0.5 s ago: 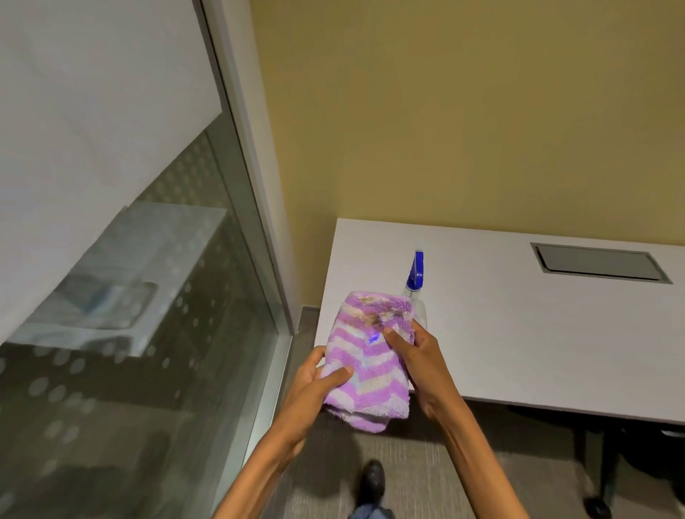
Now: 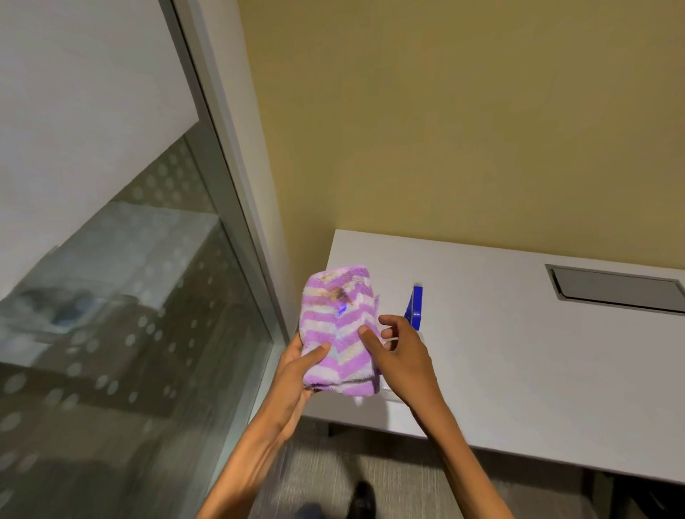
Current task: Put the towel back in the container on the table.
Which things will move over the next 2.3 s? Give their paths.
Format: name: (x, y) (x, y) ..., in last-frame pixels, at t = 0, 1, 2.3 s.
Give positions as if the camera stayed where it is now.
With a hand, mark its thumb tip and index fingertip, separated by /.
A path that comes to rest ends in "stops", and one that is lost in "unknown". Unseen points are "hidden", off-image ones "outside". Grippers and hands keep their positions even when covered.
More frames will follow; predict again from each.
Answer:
purple and white zigzag towel: (340, 332) (360, 337) (358, 341)
left hand: (333, 345)/(325, 324) (349, 349)/(338, 329) (357, 363)/(349, 345)
right hand: (364, 325)/(379, 315) (370, 343)/(378, 344) (360, 360)/(367, 359)

